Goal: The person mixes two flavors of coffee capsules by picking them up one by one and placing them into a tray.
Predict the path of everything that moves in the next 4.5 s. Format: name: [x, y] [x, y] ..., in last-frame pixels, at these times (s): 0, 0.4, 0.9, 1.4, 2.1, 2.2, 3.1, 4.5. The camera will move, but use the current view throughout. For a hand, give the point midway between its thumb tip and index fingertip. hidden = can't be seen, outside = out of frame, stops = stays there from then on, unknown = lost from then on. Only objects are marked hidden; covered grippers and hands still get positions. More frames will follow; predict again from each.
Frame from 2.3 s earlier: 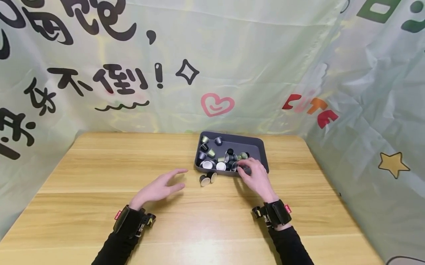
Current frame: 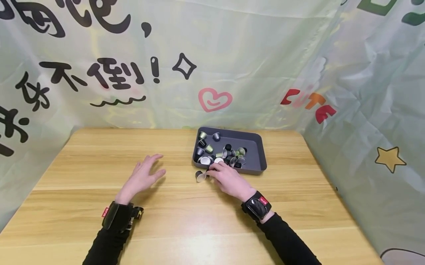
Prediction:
black coffee capsule with foil lid: [200, 176] [200, 176] [200, 176] [200, 176] [191, 178] [190, 179] [190, 189] [208, 156]
black coffee capsule with foil lid: [209, 173] [213, 179] [232, 162] [248, 163] stops
right hand: [213, 178] [215, 184] [232, 165] [250, 162] [252, 160] [254, 159] [260, 155] [259, 156]

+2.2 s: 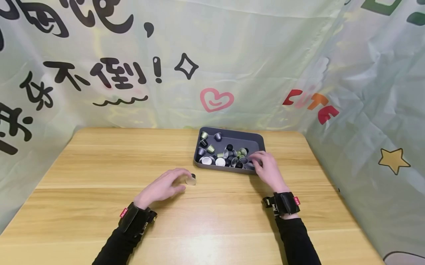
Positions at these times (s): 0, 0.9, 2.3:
black coffee capsule with foil lid: [191, 179] [191, 189] [209, 156]
left hand: [191, 184] [195, 192] [215, 157]

